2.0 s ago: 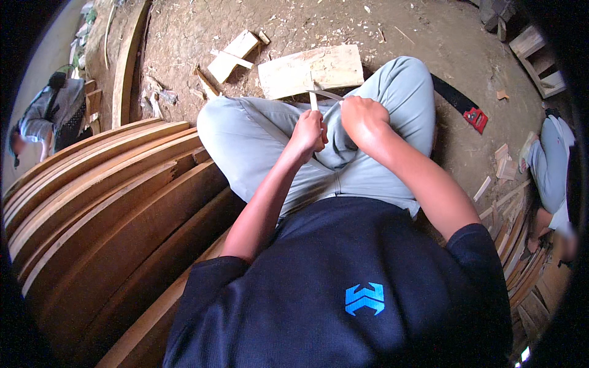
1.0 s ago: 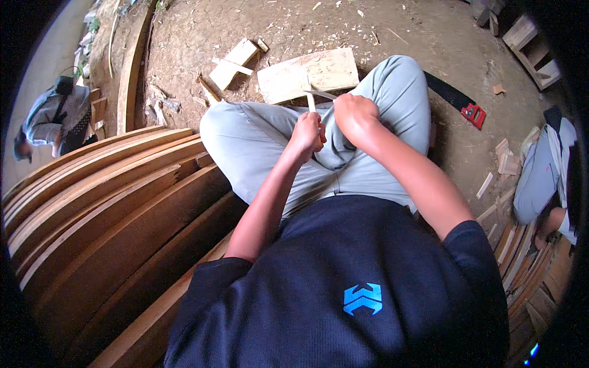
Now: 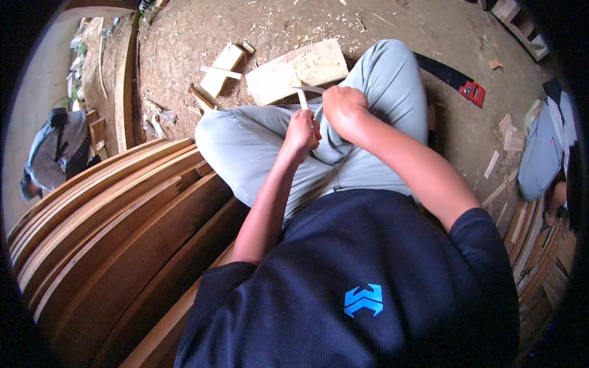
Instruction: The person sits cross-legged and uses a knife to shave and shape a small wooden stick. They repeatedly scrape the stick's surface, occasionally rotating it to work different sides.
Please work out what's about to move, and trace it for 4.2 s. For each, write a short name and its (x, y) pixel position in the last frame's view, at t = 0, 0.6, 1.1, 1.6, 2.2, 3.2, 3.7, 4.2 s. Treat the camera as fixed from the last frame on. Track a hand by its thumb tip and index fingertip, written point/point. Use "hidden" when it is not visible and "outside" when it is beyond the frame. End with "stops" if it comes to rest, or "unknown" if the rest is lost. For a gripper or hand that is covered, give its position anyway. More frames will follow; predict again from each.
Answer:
thin pale wooden stick: (304, 103) (301, 101) (303, 102) (305, 104) (304, 105) (314, 109) stops
curved knife with wooden handle: (325, 91) (326, 88) (333, 101) (332, 106) (335, 89) (327, 97) stops
left hand: (310, 111)/(315, 121) (308, 108)/(313, 115) (309, 110)/(315, 118) (311, 111)/(316, 121) (306, 111)/(311, 122) (321, 112)/(329, 118) (326, 114)/(335, 122) (328, 116)/(334, 122)
right hand: (334, 105)/(334, 106) (336, 100)/(336, 102) (343, 114)/(345, 117) (342, 119)/(344, 121) (341, 95)/(344, 101) (331, 104)/(346, 114) (338, 99)/(342, 109) (331, 96)/(339, 104)

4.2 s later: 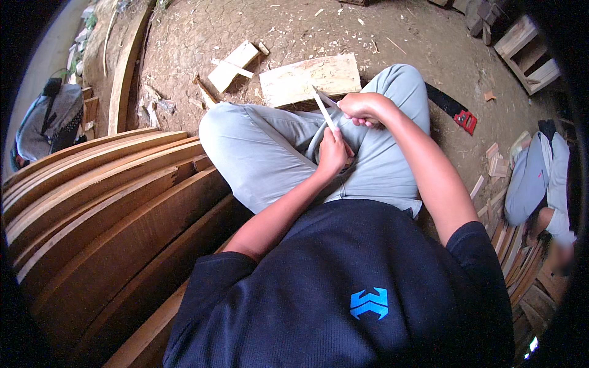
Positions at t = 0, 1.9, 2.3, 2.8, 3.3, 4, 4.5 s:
thin pale wooden stick: (328, 119) (255, 95) (254, 93) (251, 91) (248, 91) (244, 96) (280, 89)
curved knife with wooden handle: (339, 108) (326, 77) stops
left hand: (336, 127)/(340, 134) (278, 100)/(272, 96) (276, 95)/(268, 91) (278, 93)/(268, 91) (277, 92)/(266, 91) (272, 96)/(262, 95) (305, 93)/(296, 91)
right hand: (343, 109)/(350, 117) (378, 79)/(383, 66) (485, 169)/(485, 158) (488, 358)/outside (488, 353)/outside unknown

